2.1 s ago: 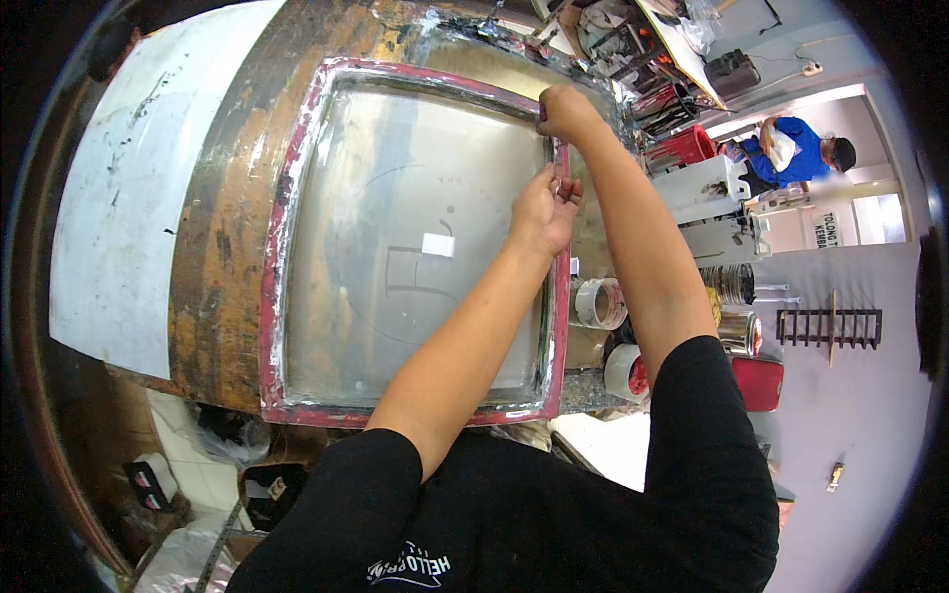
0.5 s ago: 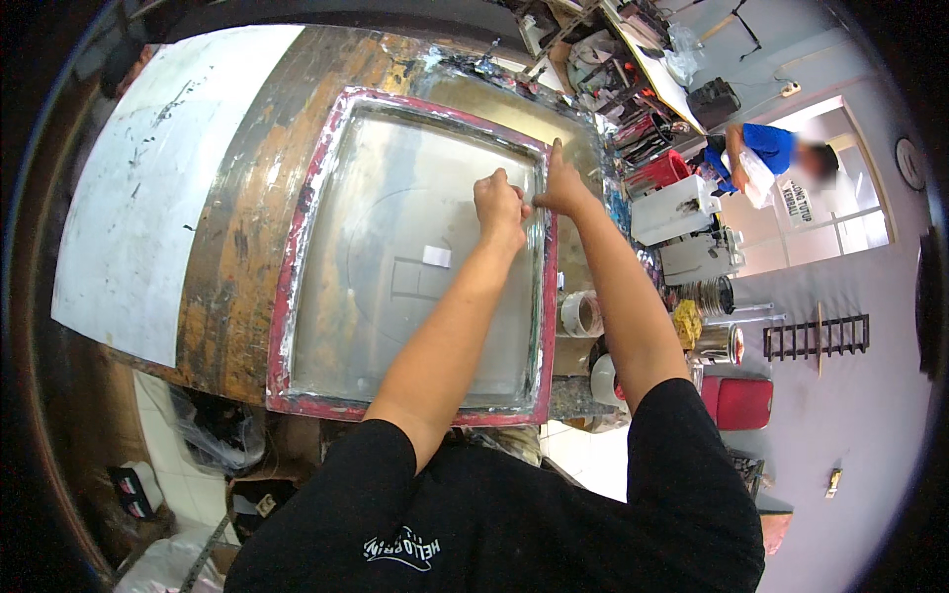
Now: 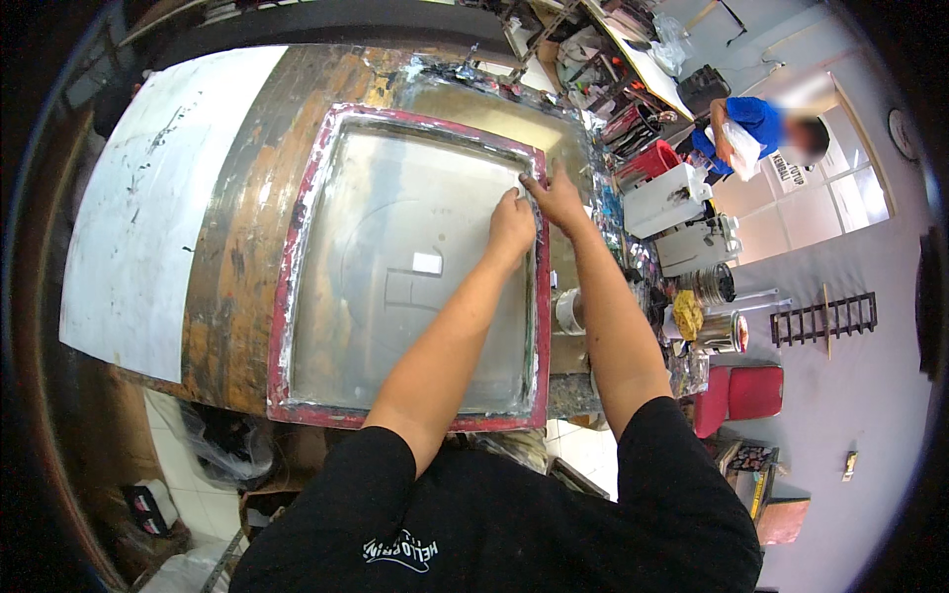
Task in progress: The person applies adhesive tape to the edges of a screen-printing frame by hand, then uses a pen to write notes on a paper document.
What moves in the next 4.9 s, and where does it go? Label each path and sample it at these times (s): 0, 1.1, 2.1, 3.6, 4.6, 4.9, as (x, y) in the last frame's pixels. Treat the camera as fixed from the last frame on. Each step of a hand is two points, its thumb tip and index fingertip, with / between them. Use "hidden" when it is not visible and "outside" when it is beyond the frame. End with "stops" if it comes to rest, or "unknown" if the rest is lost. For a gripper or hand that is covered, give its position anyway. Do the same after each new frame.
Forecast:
red screen-printing frame: (415, 270) (408, 271) (411, 274) (430, 282) stops
left hand: (521, 199)/(514, 191) (518, 211)/(513, 198) (525, 210)/(516, 197) (365, 423)/(355, 387) (348, 422)/(334, 384) (352, 422)/(339, 390)
right hand: (520, 189)/(559, 157) (519, 167)/(543, 164) (541, 164)/(558, 162) (494, 426)/(498, 392) (503, 423)/(506, 394) (543, 416)/(564, 387)

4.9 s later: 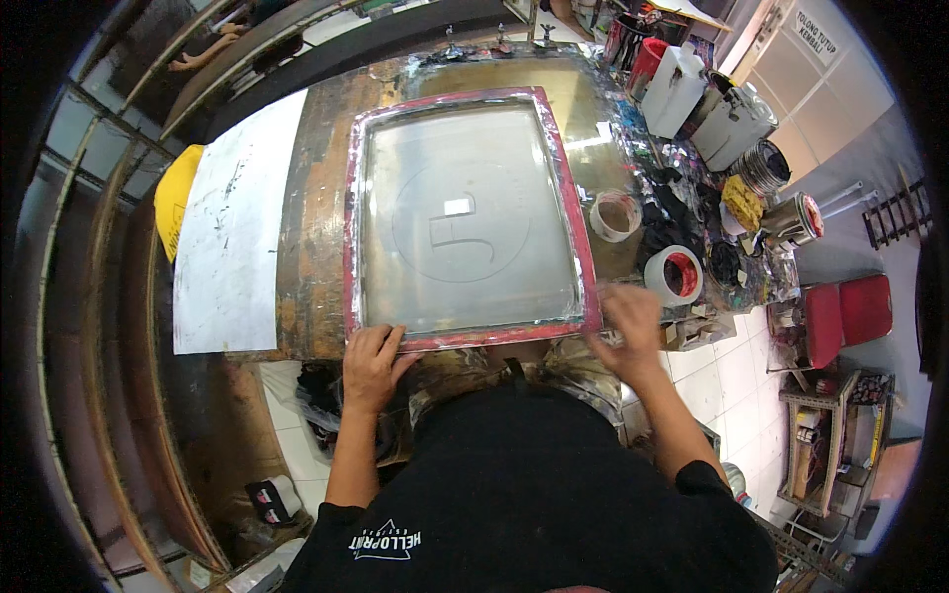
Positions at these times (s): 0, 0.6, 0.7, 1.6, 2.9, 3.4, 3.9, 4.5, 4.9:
thin clear tape roll: (614, 215) (614, 215) (614, 215) (614, 215) (614, 215) (614, 215) (614, 215) (617, 201) (679, 160)
left hand: (416, 356)/(400, 327) (407, 356)/(392, 325) (405, 356)/(389, 326) (402, 354)/(386, 318) (400, 355)/(393, 298) (398, 354)/(392, 306) (401, 358)/(382, 306) (357, 300)/(332, 284) (363, 269)/(339, 273)
right hand: (597, 329)/(606, 291) (670, 309)/(672, 284) (672, 311)/(673, 286) (670, 311)/(673, 285) (667, 310)/(675, 280) (671, 308)/(675, 282) (660, 304)/(679, 273) (603, 234)/(608, 217) (666, 187)/(672, 175)

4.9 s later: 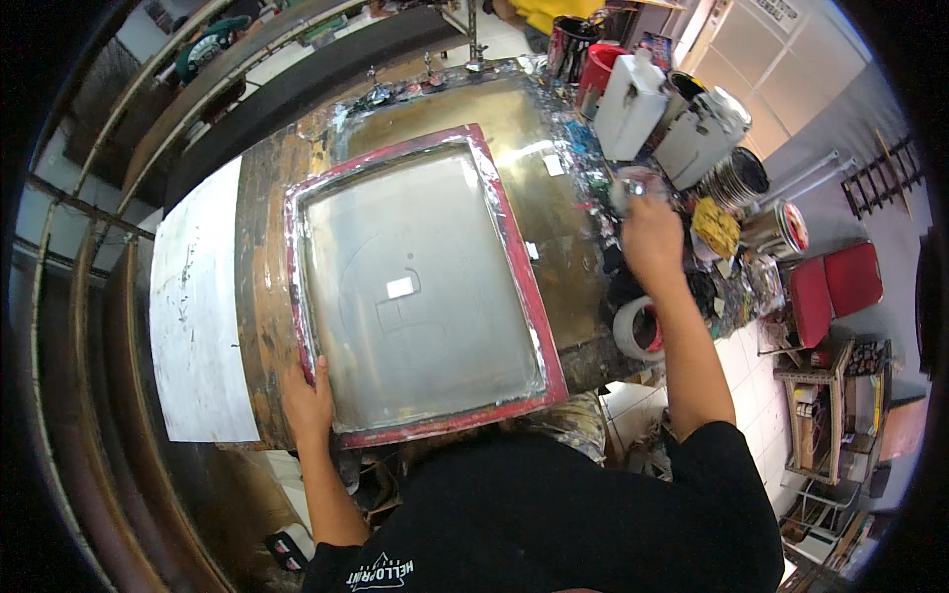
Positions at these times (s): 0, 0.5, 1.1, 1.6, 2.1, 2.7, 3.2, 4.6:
red screen-printing frame: (415, 288) (405, 282) (462, 207) (464, 199) (407, 204) (451, 188) stops
thin clear tape roll: (636, 188) (661, 186) stops
left hand: (322, 361)/(302, 364) (315, 365)/(297, 376) (361, 280)/(347, 293) (378, 268)/(363, 280) (319, 278)/(310, 289) (362, 255)/(351, 269) (377, 256)/(361, 269) (409, 346)/(366, 297)
right hand: (625, 222)/(630, 207) (520, 286)/(542, 258) (579, 203)/(596, 183) (570, 188)/(584, 169) (504, 192)/(520, 168) (557, 183)/(573, 163) (550, 164)/(566, 142) (500, 107)/(522, 81)

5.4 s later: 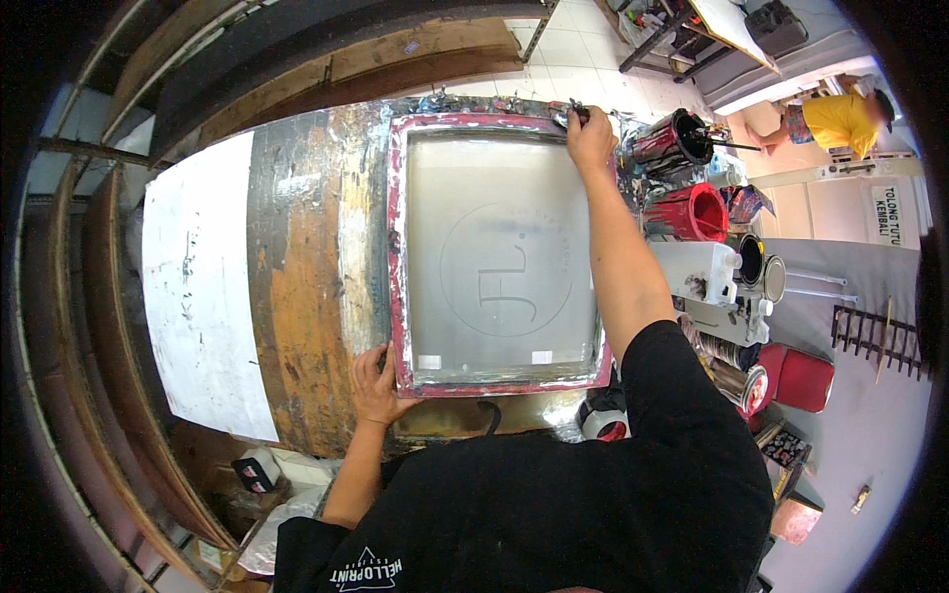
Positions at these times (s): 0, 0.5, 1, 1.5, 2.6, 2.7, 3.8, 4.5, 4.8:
blue-stained hinge clamp with wing screw: (436, 101) (436, 101) (436, 101) (450, 107) (451, 105) (451, 104) (456, 107) (441, 112) (441, 112)
right hand: (569, 114)/(584, 111) (528, 119)/(558, 109) (515, 110)/(528, 104) (445, 117)/(468, 105) (450, 108)/(466, 105) (449, 108)/(466, 104) (452, 109)/(464, 99) (337, 190)/(339, 171) (269, 363)/(244, 348)

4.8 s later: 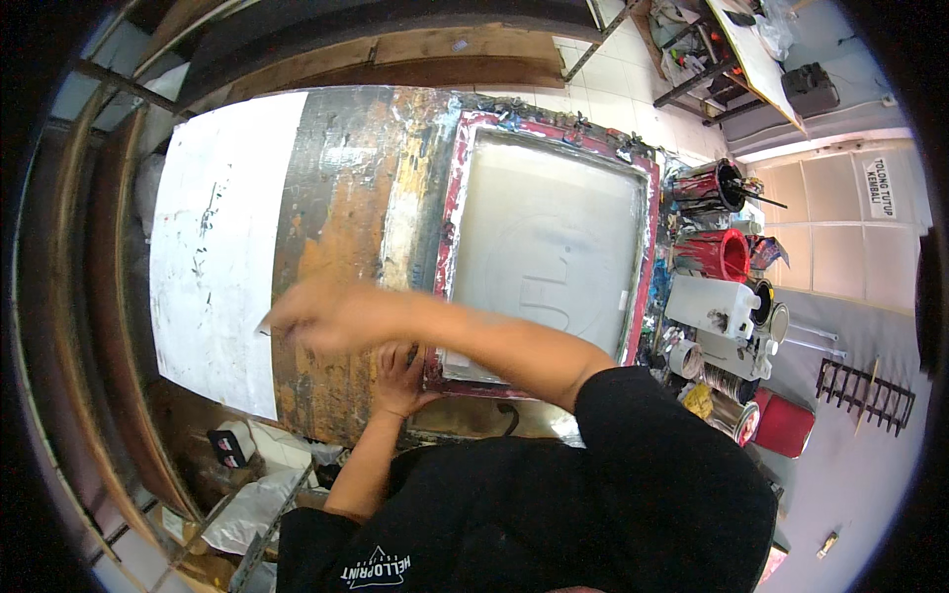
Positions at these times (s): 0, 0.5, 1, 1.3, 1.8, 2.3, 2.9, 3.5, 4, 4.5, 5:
red screen-printing frame: (544, 255) (542, 263) (538, 266) (536, 269) (529, 266) (524, 268) (523, 268) (527, 267) (537, 266) stops
right hand: (303, 339)/(275, 319) (595, 149)/(603, 136) (456, 295)/(449, 273) (650, 165)/(657, 158) (566, 203)/(571, 178) (398, 273)/(384, 238) (466, 181)/(455, 170) (457, 312)/(449, 298) (623, 133)/(629, 127) (619, 137)/(625, 137) (619, 132)/(630, 127)

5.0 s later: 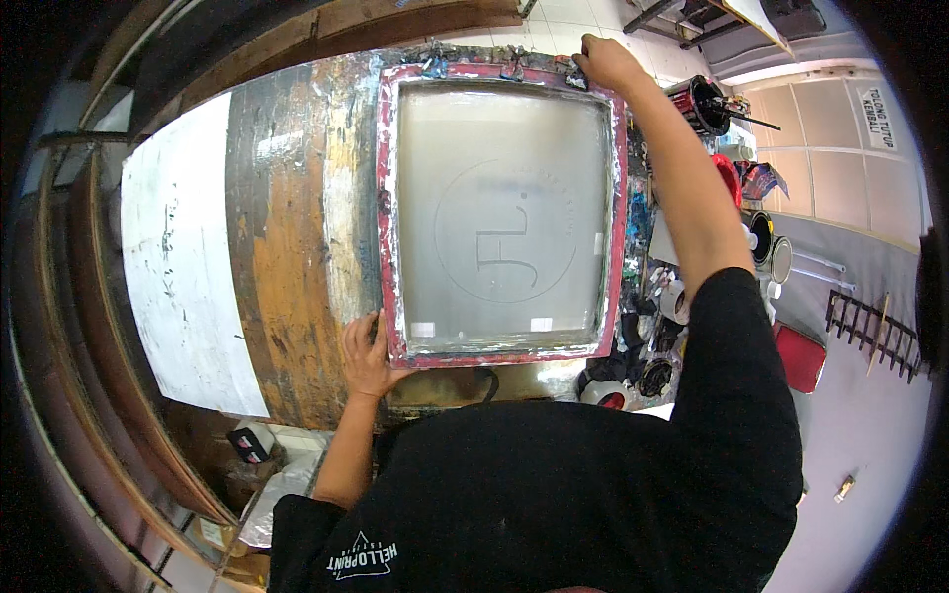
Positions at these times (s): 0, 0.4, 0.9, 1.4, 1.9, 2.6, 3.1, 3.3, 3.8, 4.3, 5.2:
right hand: (575, 59)/(589, 52) (598, 68)/(595, 55) (590, 66)/(597, 57) (581, 64)/(598, 67) (585, 64)/(598, 71) (545, 42)/(544, 37) (525, 45)/(529, 41) (530, 60)/(520, 41) (545, 54)/(515, 40) (542, 59)/(530, 45) (451, 53)/(436, 34)

